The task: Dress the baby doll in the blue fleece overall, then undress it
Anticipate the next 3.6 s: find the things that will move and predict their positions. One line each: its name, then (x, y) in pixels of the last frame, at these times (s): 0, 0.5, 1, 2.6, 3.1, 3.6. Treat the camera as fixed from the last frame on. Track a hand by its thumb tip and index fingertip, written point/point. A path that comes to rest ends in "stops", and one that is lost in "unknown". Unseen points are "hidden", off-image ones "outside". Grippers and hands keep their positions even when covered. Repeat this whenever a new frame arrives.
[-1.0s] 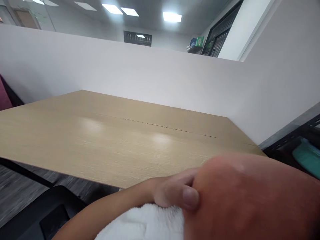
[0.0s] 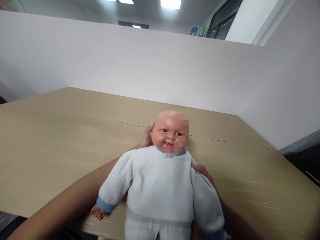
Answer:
baby doll in white outfit: (160, 197) (160, 168) (161, 159) (160, 146) (160, 147) (160, 144)
right hand: (195, 165)/(184, 168) (185, 155)/(180, 164) (184, 156)/(179, 155) unknown

